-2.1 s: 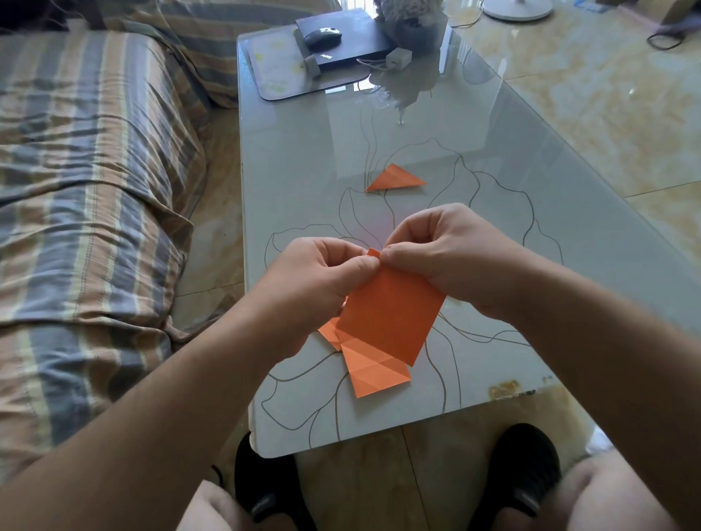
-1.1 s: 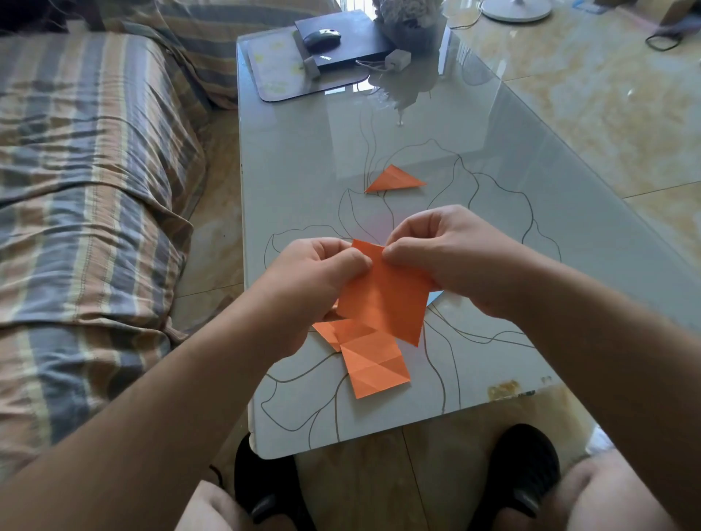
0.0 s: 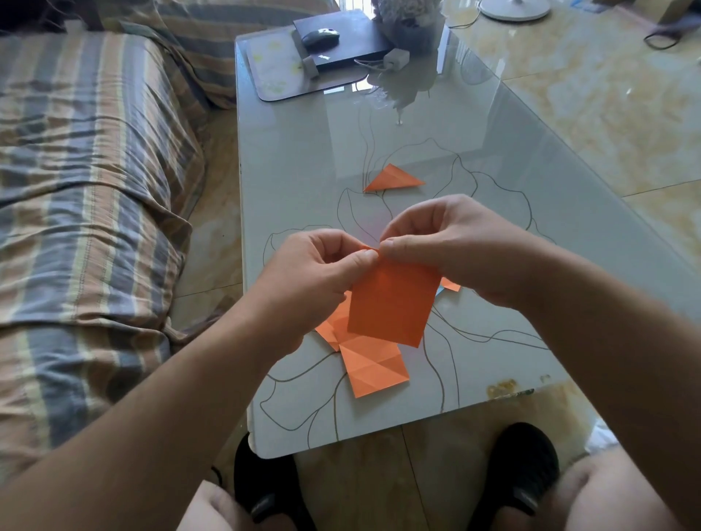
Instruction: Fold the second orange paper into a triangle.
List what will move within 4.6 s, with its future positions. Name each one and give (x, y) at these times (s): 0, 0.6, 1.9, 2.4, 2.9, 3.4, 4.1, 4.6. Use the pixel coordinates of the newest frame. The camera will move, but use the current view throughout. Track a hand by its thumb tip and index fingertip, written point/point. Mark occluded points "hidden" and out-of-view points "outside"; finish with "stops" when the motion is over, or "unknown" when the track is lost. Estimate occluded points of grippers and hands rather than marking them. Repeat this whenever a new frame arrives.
orange origami paper: (394, 297) (400, 297) (382, 288) (366, 273) (349, 246) (365, 226) (386, 220) (394, 236)
left hand: (381, 253)/(376, 266) (373, 250)/(373, 259) (353, 235)/(359, 248) (336, 222)/(342, 235) (307, 214)/(312, 220) (329, 247)/(324, 234) (356, 243)/(354, 232) (354, 247)/(354, 240)
right hand: (379, 249)/(383, 255) (382, 254)/(383, 264) (377, 242)/(382, 255) (382, 232)/(385, 244) (412, 209)/(415, 216) (372, 263)/(376, 238) (384, 225)/(407, 218) (392, 224)/(389, 197)

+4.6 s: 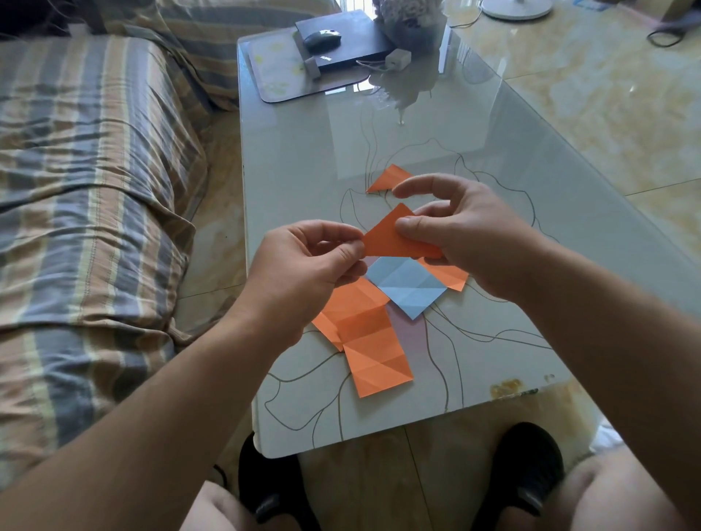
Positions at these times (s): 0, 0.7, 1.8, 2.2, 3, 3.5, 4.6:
orange origami paper: (398, 237) (406, 274) (404, 278) (397, 268) (380, 261) (394, 296) (376, 298)
left hand: (358, 248)/(358, 241) (355, 246)/(345, 223) (367, 243)/(370, 249) (351, 238)/(357, 245) (334, 231)/(340, 241) (366, 255)/(365, 265) (379, 246)/(377, 260)
right hand: (396, 224)/(393, 198) (397, 252)/(394, 247) (371, 246)/(381, 255) (377, 242)/(384, 251) (397, 236)/(403, 246) (371, 262)/(375, 266) (378, 239)/(379, 249)

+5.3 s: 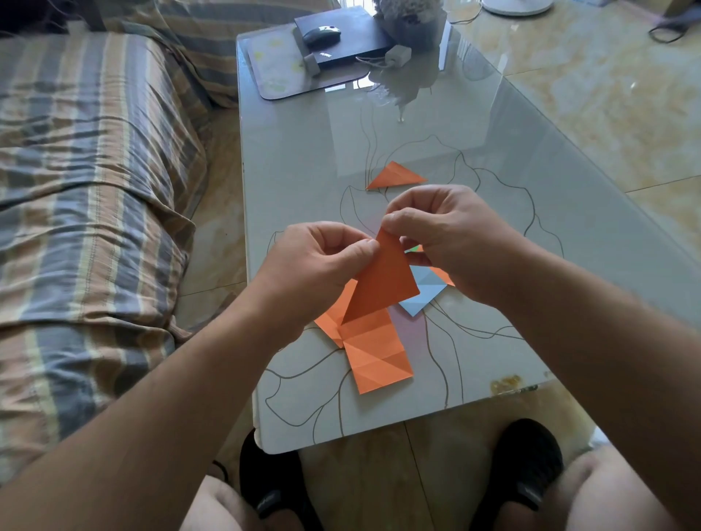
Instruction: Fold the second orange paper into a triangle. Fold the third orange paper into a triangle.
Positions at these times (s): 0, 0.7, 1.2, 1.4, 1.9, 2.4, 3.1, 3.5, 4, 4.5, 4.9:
orange origami paper: (383, 279) (391, 264) (402, 254) (403, 249) (400, 245) (383, 246) (347, 197) (373, 200) (354, 199) (370, 201) (357, 180)
left hand: (371, 244)/(379, 255) (375, 252)/(381, 264) (373, 268)/(378, 277) (370, 269)/(376, 272) (349, 258)/(346, 253) (370, 272)/(379, 251) (333, 221)/(326, 218) (363, 233)/(360, 232) (353, 233)/(344, 224) (336, 230)/(336, 227) (329, 199)/(328, 199)
right hand: (383, 220)/(384, 230) (396, 207)/(398, 216) (407, 196)/(409, 205) (410, 194)/(411, 202) (418, 207)/(427, 207) (404, 250)/(408, 251) (401, 223)/(378, 218) (363, 231)/(363, 239) (390, 208)/(400, 218) (406, 218)/(409, 230) (412, 252)/(408, 246)

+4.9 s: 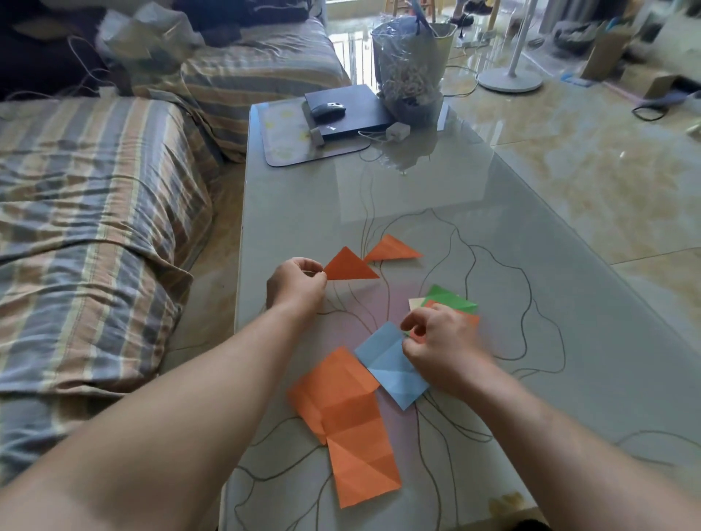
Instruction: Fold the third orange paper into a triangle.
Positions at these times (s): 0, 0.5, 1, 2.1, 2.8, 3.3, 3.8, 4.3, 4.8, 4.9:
orange origami paper: (348, 267) (332, 260) (314, 264) stops
orange origami paper: (363, 461) (363, 461) (363, 461) (378, 344) (364, 327) (370, 342) (359, 331) (348, 319) (346, 309) (343, 304)
left hand: (323, 273)/(322, 272) (326, 276)/(326, 264) (328, 290)/(337, 277) (345, 358)/(352, 343) (339, 329)/(335, 291) (354, 335)/(343, 300) (358, 339)/(360, 316) (316, 297)/(351, 311) (339, 323)/(338, 313) (336, 321)/(337, 309)
right hand: (404, 337)/(400, 328) (389, 325)/(386, 311) (340, 395)/(354, 367) (394, 345)/(394, 327) (389, 327)/(390, 298) (393, 333)/(402, 289) (370, 345)/(361, 306) (380, 348)/(376, 344) (378, 336)/(374, 333) (385, 343)/(368, 324)

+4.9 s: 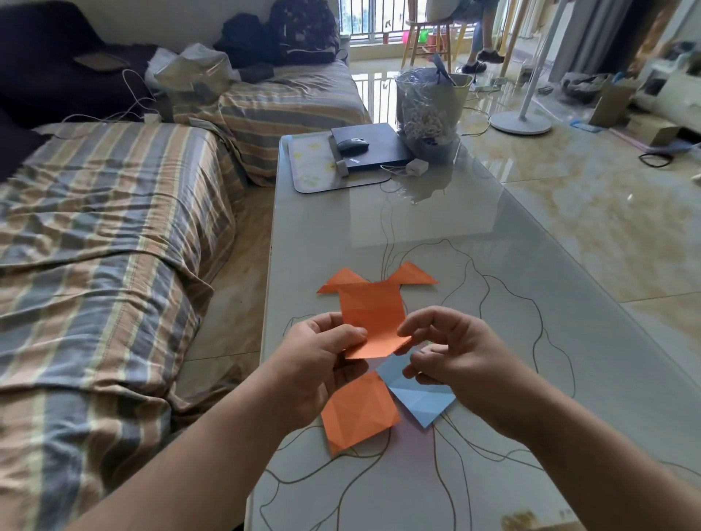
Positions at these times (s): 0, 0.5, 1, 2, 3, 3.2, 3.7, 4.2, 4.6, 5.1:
orange origami paper: (373, 320) (372, 330) (365, 376) (381, 383) (380, 349) (390, 354) (392, 364) (395, 379) (398, 389) (401, 393)
left hand: (367, 334)/(368, 324) (382, 356)/(389, 354) (371, 350)/(368, 326) (381, 355)/(382, 335) (386, 359)/(388, 358) (386, 357)/(387, 363) (390, 375)/(386, 365) (391, 363)/(394, 349) (391, 361)/(393, 355) (394, 365)/(395, 360)
right hand: (411, 356)/(399, 338) (390, 367)/(380, 344) (387, 402)/(384, 383) (390, 365)/(404, 375) (406, 376)/(401, 363) (408, 354)/(412, 357) (419, 350)/(419, 361) (405, 352)/(431, 361) (405, 354)/(434, 364) (405, 353)/(430, 360)

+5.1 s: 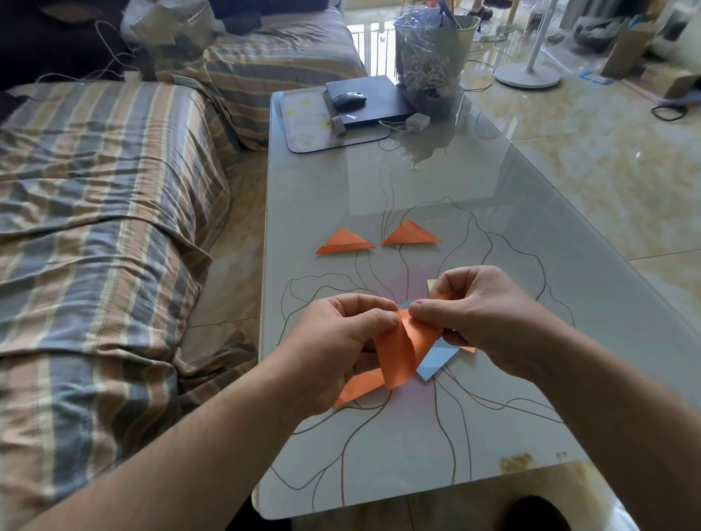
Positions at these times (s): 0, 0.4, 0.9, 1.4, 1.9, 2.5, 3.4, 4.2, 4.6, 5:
orange origami paper: (403, 345) (401, 347) (397, 330) (395, 322) (397, 319) (388, 304) (385, 304) (391, 310) (393, 312) (396, 314)
left hand: (395, 318)/(397, 313) (401, 315)/(398, 311) (389, 307)/(395, 302) (388, 302)/(393, 295) (387, 295)/(388, 289) (375, 283)/(372, 278) (369, 281)/(367, 277) (374, 290)/(377, 283) (385, 293)/(388, 292) (391, 292)/(391, 291)
right hand: (407, 305)/(433, 311) (402, 309)/(425, 312) (430, 302)/(430, 304) (433, 295)/(439, 278) (434, 277)/(430, 252) (392, 308)/(383, 294) (407, 294)/(411, 304) (402, 295)/(408, 302) (400, 291)/(407, 301) (408, 285)/(409, 294)

